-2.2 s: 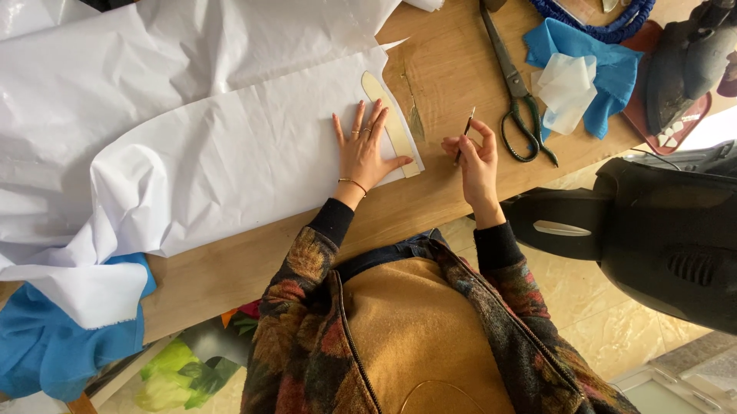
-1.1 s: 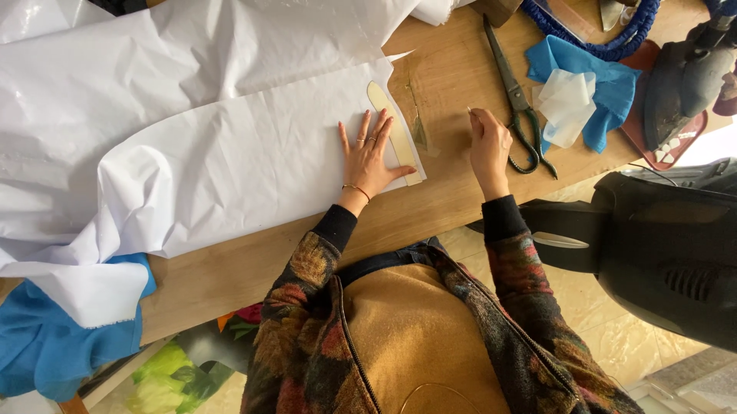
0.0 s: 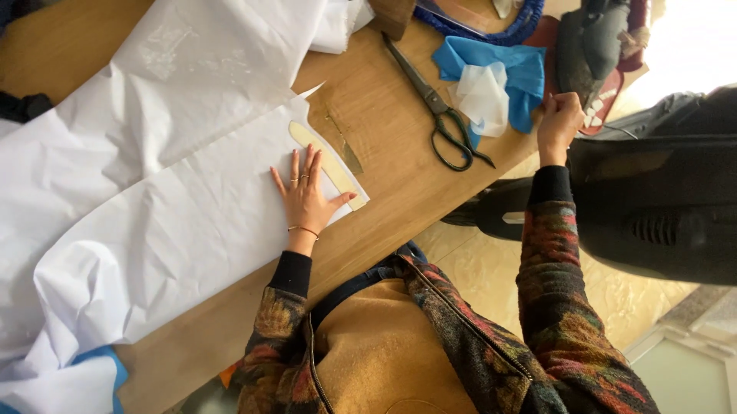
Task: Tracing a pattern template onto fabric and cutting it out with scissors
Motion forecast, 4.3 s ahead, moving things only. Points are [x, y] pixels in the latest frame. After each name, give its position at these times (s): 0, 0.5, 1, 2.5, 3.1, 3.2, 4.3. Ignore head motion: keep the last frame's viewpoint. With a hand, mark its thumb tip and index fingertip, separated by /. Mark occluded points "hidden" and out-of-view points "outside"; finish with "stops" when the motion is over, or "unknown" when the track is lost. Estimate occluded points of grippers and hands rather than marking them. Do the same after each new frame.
left hand: [354, 197]/[319, 151] [325, 206]/[319, 194] outside/[114, 413] [354, 182]/[318, 143] [356, 183]/[319, 142] [357, 183]/[319, 141] [361, 188]/[323, 143]
right hand: [552, 97]/[557, 98] [333, 194]/[329, 197] [236, 285]/[236, 288] [377, 205]/[378, 192] [377, 194]/[376, 189] [376, 196]/[378, 190] [366, 207]/[378, 193]

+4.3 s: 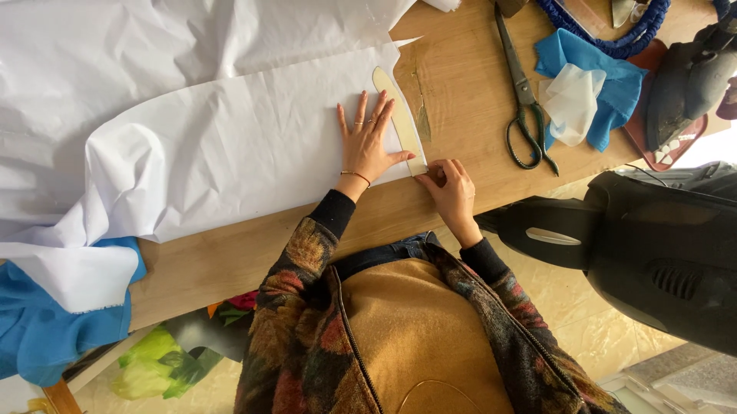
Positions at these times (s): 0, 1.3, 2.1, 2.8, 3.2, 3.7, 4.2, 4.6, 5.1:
left hand: [414, 158]/[392, 100] [415, 161]/[394, 97] [414, 162]/[393, 97] [414, 162]/[393, 98] [414, 162]/[393, 98] [412, 163]/[393, 98] [414, 164]/[392, 97] [407, 128]/[392, 94] [384, 91]/[375, 73]
right hand: [415, 177]/[431, 168] [420, 191]/[421, 174] stops

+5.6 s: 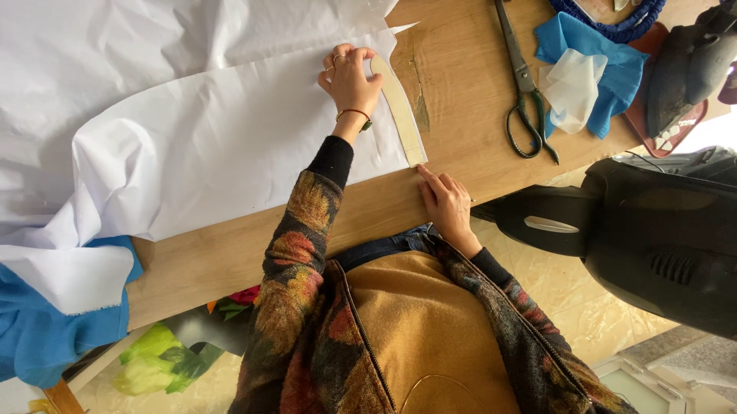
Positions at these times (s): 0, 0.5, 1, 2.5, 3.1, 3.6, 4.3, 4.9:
thin black pencil: hidden hidden hidden [408, 45] [400, 47] [402, 51] [401, 49] [425, 97]
left hand: [370, 79]/[373, 61] [369, 80]/[372, 62] [382, 89]/[384, 81] [414, 150]/[385, 78] stops
right hand: [423, 183]/[421, 166] [422, 184]/[421, 166] [423, 184]/[421, 166] [386, 47]/[392, 55] [383, 46]/[387, 54] [385, 49]/[391, 60] [381, 52]/[388, 57] [407, 97]/[412, 103]

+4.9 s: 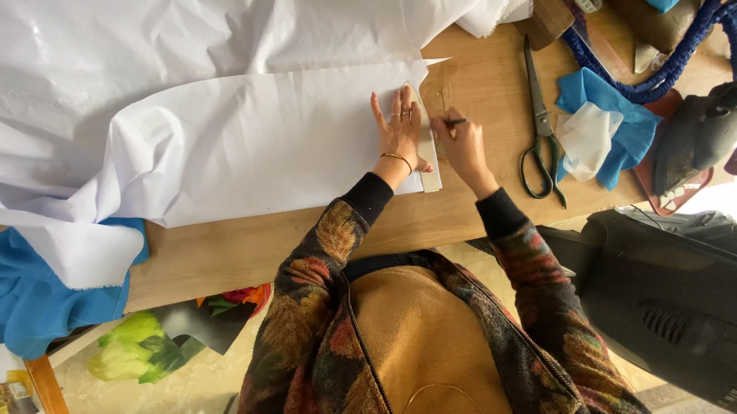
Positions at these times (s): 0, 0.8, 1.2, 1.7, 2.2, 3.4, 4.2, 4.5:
thin black pencil: [451, 122] [451, 126] [459, 156] [461, 166] [462, 183] [490, 142] [417, 77] [417, 77]
left hand: [432, 170]/[416, 104] [433, 171]/[417, 122] [407, 146]/[418, 114] [426, 162]/[419, 111] [434, 171]/[420, 110] [432, 170]/[421, 115] stops
right hand: [435, 120]/[439, 126] [439, 125]/[445, 134] [444, 154]/[452, 164] [446, 164]/[454, 174] [447, 178]/[454, 187] [477, 135]/[470, 138] [408, 82]/[415, 83] [409, 79]/[416, 82]

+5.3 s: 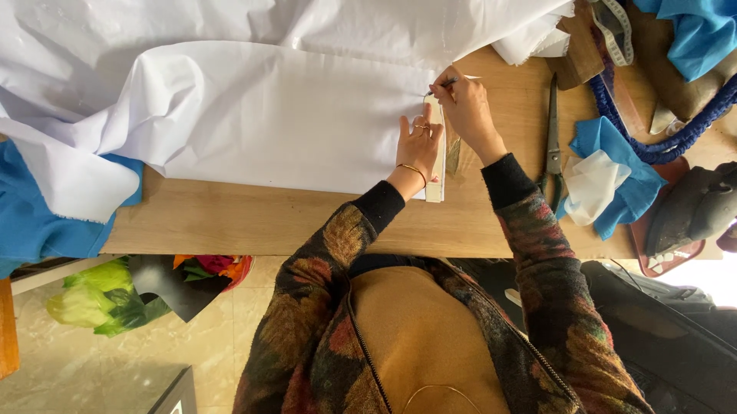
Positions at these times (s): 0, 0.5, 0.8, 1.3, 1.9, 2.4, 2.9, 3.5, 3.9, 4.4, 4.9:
thin black pencil: [441, 86] [446, 83] [442, 90] [440, 95] [438, 98] [450, 77] [455, 94] [464, 102] [447, 178] [434, 195] [434, 195]
left hand: [435, 183]/[433, 124] [434, 182]/[433, 125] [434, 181]/[432, 124] [435, 181]/[431, 122] [435, 181]/[435, 125] [435, 181]/[434, 124] [433, 182]/[432, 126] [431, 181]/[432, 128] [430, 163]/[429, 123] [426, 157]/[429, 125] [424, 136]/[431, 108]
right hand: [433, 86]/[439, 90] [439, 82]/[441, 87] [433, 91]/[437, 95] [432, 96]/[436, 101] [430, 98]/[434, 103] [441, 76]/[445, 83] [446, 92]/[449, 97] [453, 100]/[456, 103] [443, 184]/[441, 177] [428, 195]/[433, 183] [429, 194]/[436, 187]

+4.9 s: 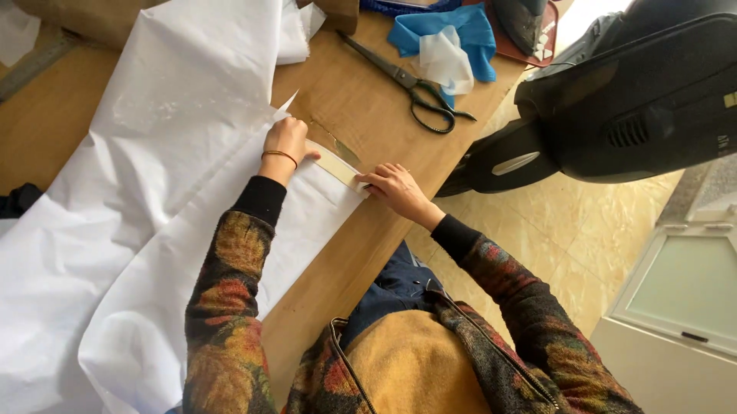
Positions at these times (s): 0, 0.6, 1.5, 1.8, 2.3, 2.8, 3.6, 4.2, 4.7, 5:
thin black pencil: [367, 185] [343, 159] [312, 153] [322, 162] [332, 165] [344, 172] [355, 176] [358, 182] [376, 176] [363, 180]
left hand: [320, 156]/[302, 135] [314, 145]/[303, 127] [308, 137]/[305, 119] [319, 153]/[303, 124] [324, 156]/[305, 124] [339, 169]/[316, 127] [331, 130]/[335, 138] [330, 137]/[325, 142] stops
right hand: [364, 189]/[362, 179] [338, 161]/[334, 159] [300, 154]/[295, 151] [317, 161]/[315, 162] [325, 166]/[323, 166] [339, 172]/[338, 173] [353, 177]/[349, 176] [357, 182]/[353, 182] [374, 174]/[369, 175] [360, 181]/[356, 182]

